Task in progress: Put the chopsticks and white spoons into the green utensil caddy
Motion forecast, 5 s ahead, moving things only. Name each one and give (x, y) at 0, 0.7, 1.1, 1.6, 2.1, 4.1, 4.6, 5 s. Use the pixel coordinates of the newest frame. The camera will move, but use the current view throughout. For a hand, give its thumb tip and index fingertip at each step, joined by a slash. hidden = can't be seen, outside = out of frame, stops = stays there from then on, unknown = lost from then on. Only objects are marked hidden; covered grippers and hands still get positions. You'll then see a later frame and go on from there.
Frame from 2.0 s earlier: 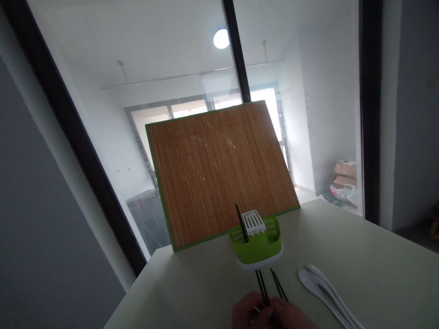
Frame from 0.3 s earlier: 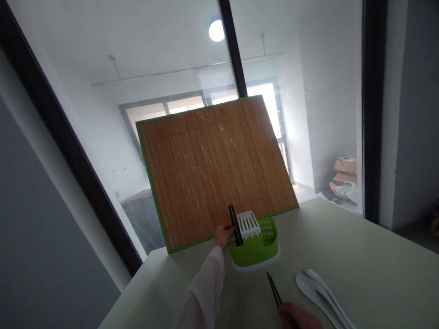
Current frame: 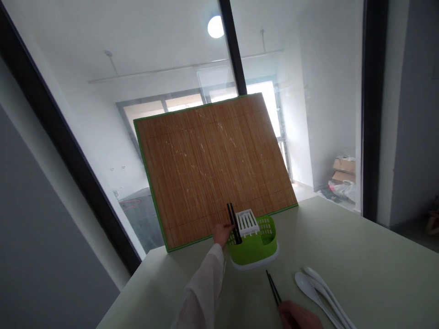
pair of black chopsticks: (275, 291) (275, 291) (275, 291) (279, 298) (262, 289) (225, 221) (229, 224) (229, 225)
left hand: (235, 225)/(232, 227) (221, 227)/(215, 222) (230, 309)/(228, 297) (248, 318)/(251, 309) (250, 314)/(251, 309) (225, 213)/(224, 214) (229, 221)/(229, 222) (226, 222)/(224, 221)

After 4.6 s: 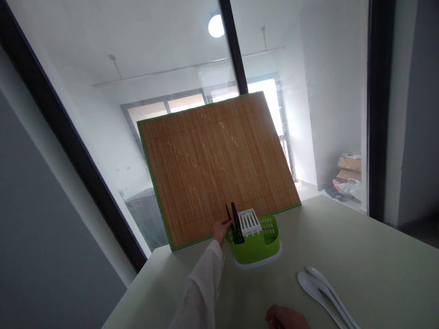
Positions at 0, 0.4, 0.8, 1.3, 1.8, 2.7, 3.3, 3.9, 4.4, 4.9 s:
white plastic spoon: (321, 299) (321, 299) (321, 299) (322, 300) (274, 309) (210, 227) (230, 231) stops
left hand: (232, 220)/(232, 222) (228, 221)/(226, 220) (232, 278)/(228, 269) (245, 292)/(244, 284) (258, 302)/(253, 288) (199, 226)/(197, 223) (226, 226)/(225, 226) (224, 230)/(220, 227) (252, 292)/(250, 284) (256, 292)/(256, 285)

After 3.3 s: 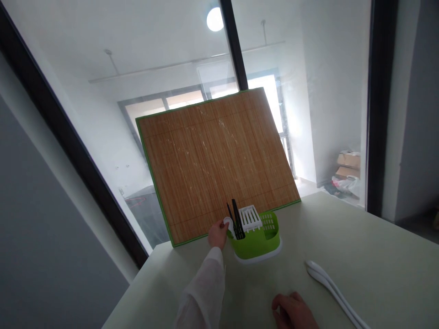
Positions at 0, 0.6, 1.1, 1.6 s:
left hand: (227, 222)/(226, 222) (225, 226)/(220, 224) (253, 286)/(251, 278) (256, 286)/(256, 279)
right hand: (280, 315)/(274, 313) (280, 317)/(274, 315) (285, 313)/(283, 313) (346, 308)/(349, 310)

